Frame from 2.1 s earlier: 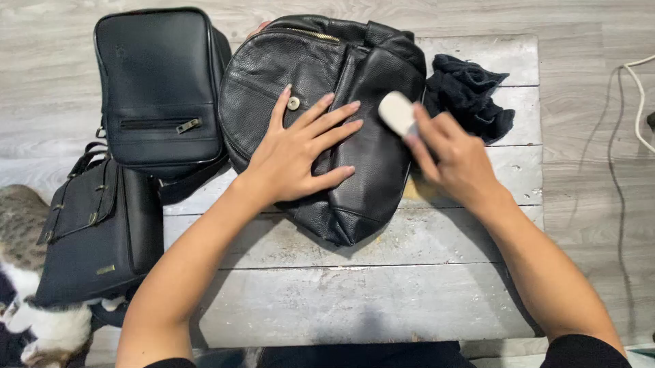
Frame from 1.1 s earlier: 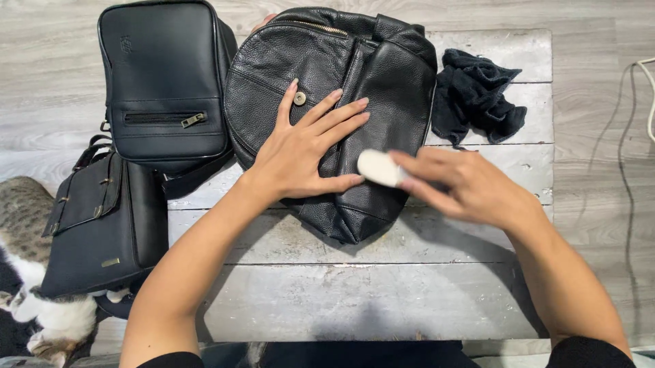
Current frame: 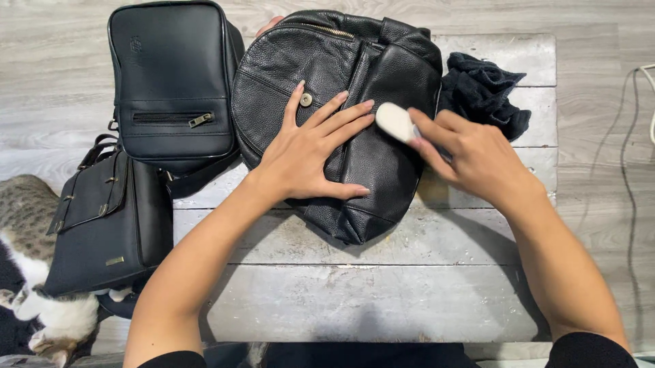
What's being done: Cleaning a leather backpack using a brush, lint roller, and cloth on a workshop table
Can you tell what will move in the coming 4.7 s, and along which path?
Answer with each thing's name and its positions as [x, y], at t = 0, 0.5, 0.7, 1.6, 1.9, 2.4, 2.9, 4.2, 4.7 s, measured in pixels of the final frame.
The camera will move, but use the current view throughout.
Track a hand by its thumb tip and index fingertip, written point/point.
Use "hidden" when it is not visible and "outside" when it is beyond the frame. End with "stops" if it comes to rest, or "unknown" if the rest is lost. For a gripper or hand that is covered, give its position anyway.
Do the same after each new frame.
white brush with grey handle: [410, 132] [408, 167] [409, 136] [422, 121] [425, 119] [428, 113] [431, 115] [435, 133] [432, 115]
left hand: [366, 196]/[375, 114] [367, 196]/[375, 115] [367, 195]/[375, 114] [365, 199]/[374, 114] [368, 239]/[389, 146] [373, 237]/[398, 185] [373, 177]/[382, 124] [361, 159]/[382, 120] [363, 159]/[378, 120]
right hand: [416, 144]/[409, 112] [416, 181]/[398, 147] [414, 153]/[406, 120] [424, 132]/[424, 101] [428, 133]/[428, 100] [431, 126]/[433, 93] [431, 128]/[435, 94] [437, 148]/[442, 116] [429, 126]/[440, 97]

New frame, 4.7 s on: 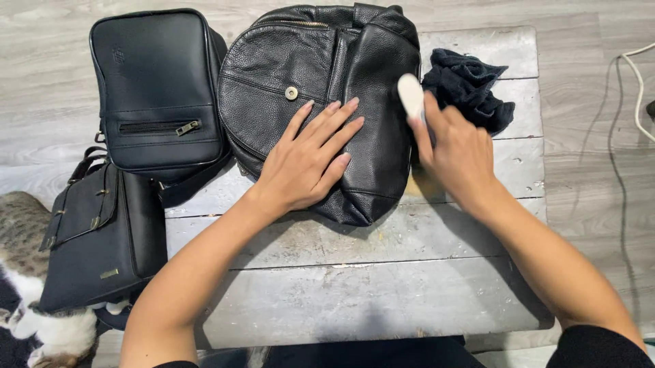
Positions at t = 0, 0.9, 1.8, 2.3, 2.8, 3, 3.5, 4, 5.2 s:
white brush with grey handle: [417, 110] [392, 209] [395, 219] [420, 183] [407, 155] [385, 190] [391, 111] [373, 112] [430, 241]
right hand: [414, 122]/[424, 92] [392, 222]/[392, 189] [397, 231]/[391, 202] [421, 194]/[426, 166] [408, 168]/[410, 139] [391, 204]/[378, 170] [391, 126]/[393, 97] [378, 124]/[368, 93] [432, 246]/[411, 223]

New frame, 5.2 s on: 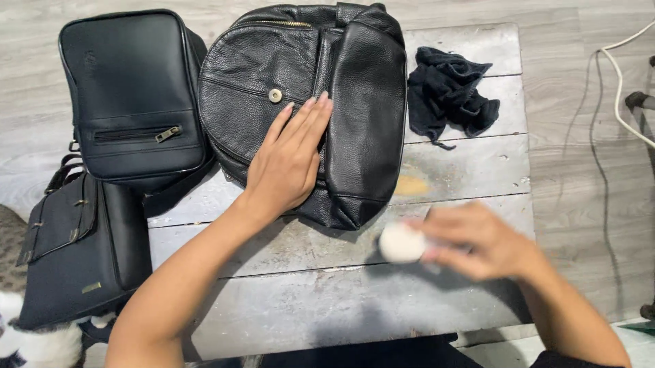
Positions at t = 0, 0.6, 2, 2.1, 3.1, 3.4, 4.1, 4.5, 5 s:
white brush with grey handle: [421, 244] [373, 253] stops
dark crumpled cloth: [450, 94] [450, 94] [377, 56] [369, 68] [336, 190] [356, 119] [380, 105] [360, 46] [383, 94]
left hand: [313, 145]/[333, 104] [313, 145]/[331, 105] [319, 156]/[340, 116] [317, 156]/[339, 116] [314, 144]/[315, 103] [316, 144]/[313, 102] [314, 157]/[335, 114] stops
right hand: [423, 250]/[401, 226] [406, 254]/[399, 226] [378, 39]/[386, 24] [374, 46]/[383, 31] [339, 193]/[325, 167] [343, 123]/[339, 96] [376, 96]/[381, 79] [358, 22]/outside [386, 73]/[401, 65]

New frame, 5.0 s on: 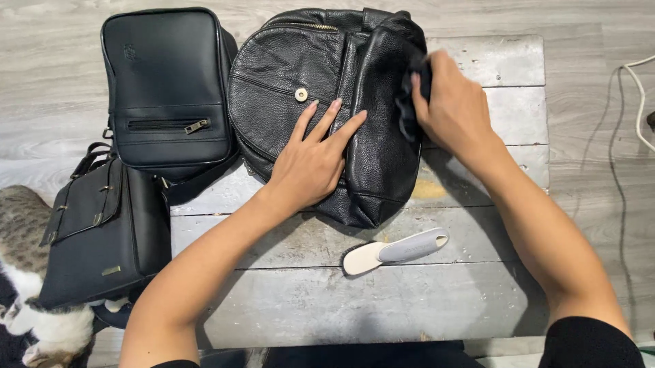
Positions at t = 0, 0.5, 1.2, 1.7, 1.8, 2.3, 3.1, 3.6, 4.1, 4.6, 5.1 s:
dark crumpled cloth: [411, 97] [395, 112] [391, 171] [369, 154] [366, 195] [367, 139] [381, 46] [383, 200] [386, 43] [410, 98] [409, 161]
left hand: [339, 155]/[362, 115] [340, 154]/[364, 114] [343, 146]/[355, 110] [343, 151]/[349, 112] [344, 148]/[352, 112] [340, 149]/[345, 121] [346, 147]/[348, 116] [347, 145]/[358, 105] [348, 150]/[352, 113] [341, 156]/[362, 112] [344, 157]/[364, 113]
right hand: [413, 78]/[428, 71] [389, 100]/[401, 85] [384, 158]/[390, 134] [357, 158]/[352, 132] [359, 204]/[349, 181] [351, 142]/[350, 118] [372, 34]/[385, 15] [375, 227]/[363, 209] [382, 29]/[396, 16] [411, 84]/[428, 78] [408, 152]/[425, 143]

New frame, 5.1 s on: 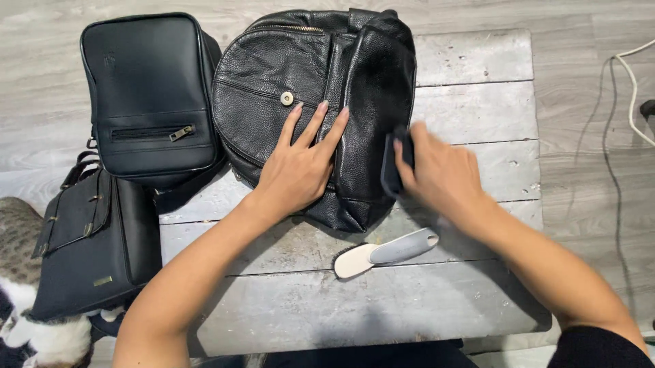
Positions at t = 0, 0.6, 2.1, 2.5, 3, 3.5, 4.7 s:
black pebbled leather backpack: [317, 117] [315, 118] [322, 116] [323, 113] [336, 99] [338, 100] [344, 153]
dark crumpled cloth: [397, 160] [450, 63] [481, 76] stops
left hand: [331, 159]/[348, 114] [325, 159]/[343, 114] [260, 56]/[232, 45] [265, 61]/[236, 43] [239, 26]/[226, 17] [262, 48]/[240, 29] [265, 176]/[279, 177]
right hand: [395, 152]/[413, 142] [442, 49]/[470, 40] [364, 97]/[411, 31] [386, 82]/[421, 30] [415, 78]/[413, 23] [395, 79]/[413, 36] [400, 203]/[377, 199]

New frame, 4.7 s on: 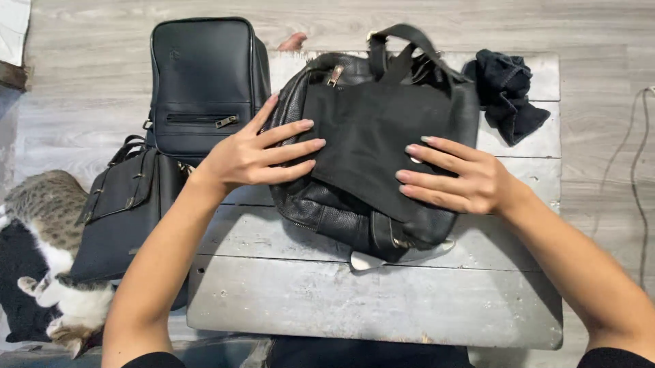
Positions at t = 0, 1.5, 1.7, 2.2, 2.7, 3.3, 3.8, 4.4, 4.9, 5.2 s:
black pebbled leather backpack: [374, 148] [376, 140] [377, 140] [379, 141] [388, 146] [378, 146] stops
white brush with grey handle: [370, 261] [406, 292] [405, 276] [433, 285] [475, 170] [345, 118] [344, 120] [360, 114] [375, 121] [381, 184]
left hand: [301, 162]/[313, 165] [365, 188]/[383, 168] [344, 140]/[338, 101] [333, 116]/[325, 86] [321, 132]/[323, 110] [313, 117]/[318, 109] [314, 118]/[318, 112] [316, 117]/[319, 112] [328, 126]/[323, 110] [328, 126]/[324, 111]
right hand: [421, 197]/[400, 192] [407, 299]/[410, 277] [409, 291]/[411, 268] [450, 278]/[438, 275] [476, 185]/[468, 169] [365, 117]/[337, 113] [362, 124]/[336, 116] [387, 125]/[353, 111] [405, 128]/[365, 116] [412, 188]/[371, 181]

